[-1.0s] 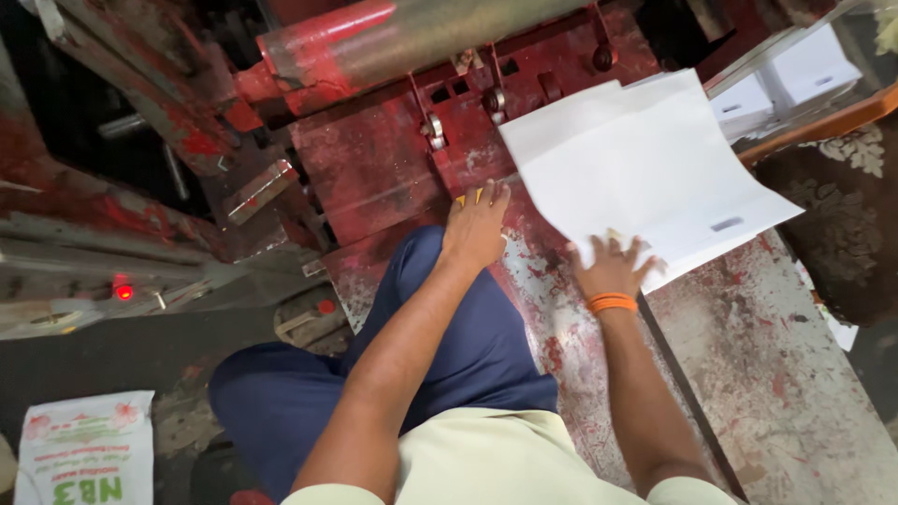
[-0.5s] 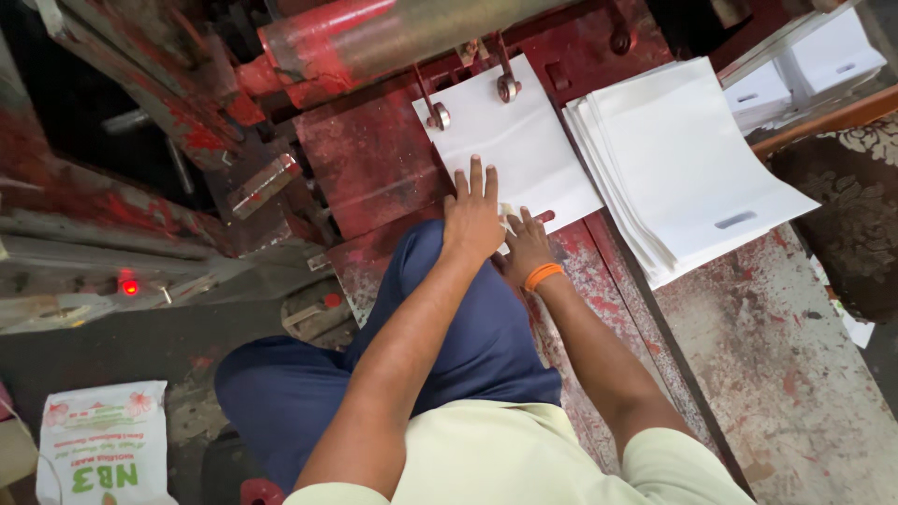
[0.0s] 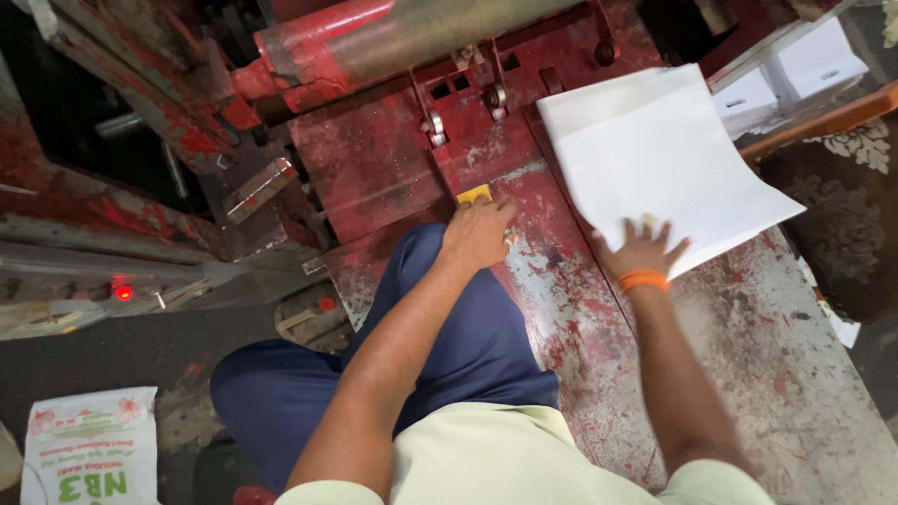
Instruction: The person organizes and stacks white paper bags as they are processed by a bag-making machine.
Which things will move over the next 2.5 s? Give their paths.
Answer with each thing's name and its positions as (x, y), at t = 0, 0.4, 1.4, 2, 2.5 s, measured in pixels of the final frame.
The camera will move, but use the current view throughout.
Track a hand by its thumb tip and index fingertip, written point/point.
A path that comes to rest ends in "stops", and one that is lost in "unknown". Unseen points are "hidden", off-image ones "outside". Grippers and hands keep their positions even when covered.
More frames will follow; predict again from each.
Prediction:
white bag with handle cutout: (652, 168) (511, 167) hidden hidden hidden
white bag with handle cutout: hidden (674, 161) (522, 183) (451, 65) hidden
white bag with handle cutout: hidden hidden (670, 162) (671, 158) (511, 170)
left hand: (510, 240)/(509, 214) (506, 223)/(509, 166) (508, 221)/(504, 164) (498, 246)/(489, 237) (510, 224)/(519, 165)
right hand: (594, 234)/(627, 216) (491, 269)/(503, 241) (496, 272)/(512, 249) (616, 232)/(662, 201) (489, 270)/(502, 241)

